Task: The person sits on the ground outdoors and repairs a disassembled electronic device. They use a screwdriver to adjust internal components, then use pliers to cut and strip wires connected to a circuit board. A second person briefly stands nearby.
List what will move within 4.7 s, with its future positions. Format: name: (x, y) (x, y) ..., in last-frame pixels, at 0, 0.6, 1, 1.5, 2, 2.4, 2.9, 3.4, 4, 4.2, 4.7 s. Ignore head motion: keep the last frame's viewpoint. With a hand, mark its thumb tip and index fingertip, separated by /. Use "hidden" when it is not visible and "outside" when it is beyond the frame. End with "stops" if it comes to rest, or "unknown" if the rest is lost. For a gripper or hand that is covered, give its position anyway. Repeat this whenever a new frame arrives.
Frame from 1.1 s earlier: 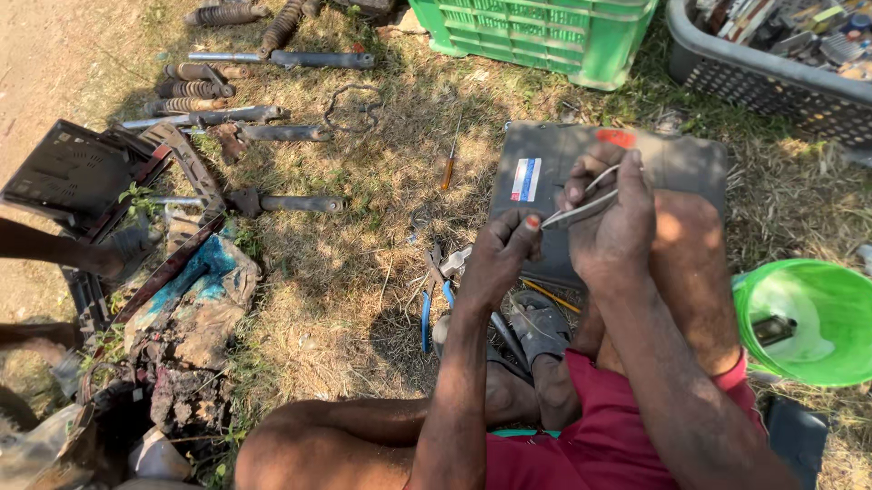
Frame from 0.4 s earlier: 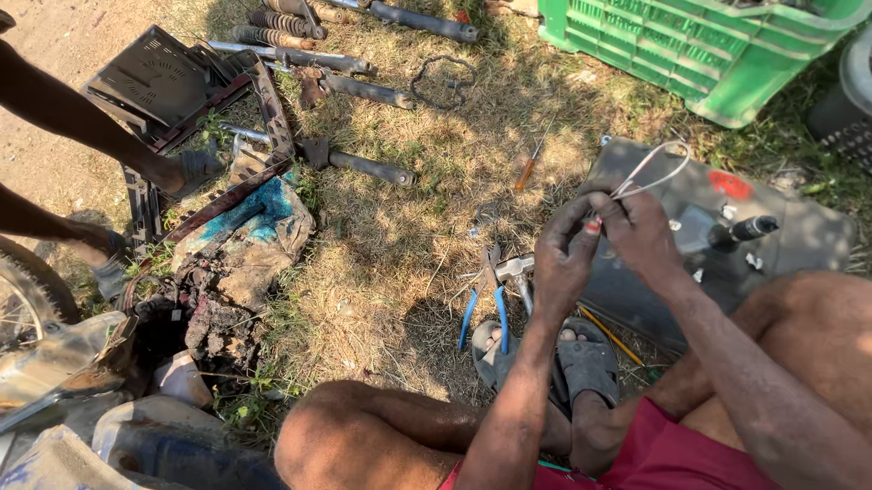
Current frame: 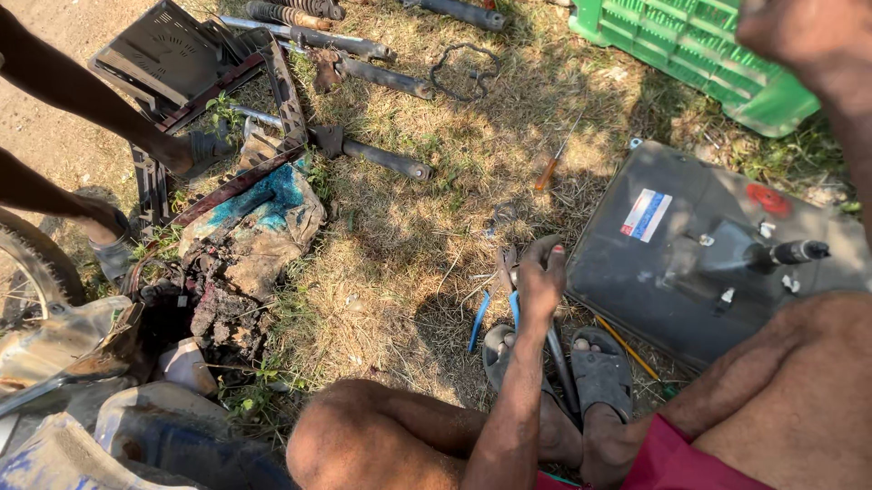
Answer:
blue-handled pliers: (496, 297) (492, 295) (491, 301) (394, 343) (408, 361) (408, 361) (408, 361) (408, 361) (408, 361) (408, 361) hidden
orange-handled screwdriver: (552, 165) (552, 165) (553, 168) (449, 305) (447, 362) stops
metal hammer: (559, 357) (559, 357) (559, 357) (559, 357) (544, 304) (546, 305) stops
left hand: (559, 247)/(557, 236) (530, 310)/(488, 286) (515, 317)/(486, 286) (428, 317)/(392, 318) (559, 323)/(535, 299) (566, 320)/(540, 294) (664, 278)/(656, 257) (736, 371)/(747, 353) (800, 326)/(815, 300) (723, 261)/(726, 242) (698, 218)/(703, 207)
right hand: (701, 58)/(714, 27) (527, 208)/(531, 179) (531, 203)/(534, 193) (467, 336)/(468, 310) (582, 337)/(583, 329) (642, 318)/(639, 313) (863, 355)/(836, 337) outside/(821, 468) outside outside outside

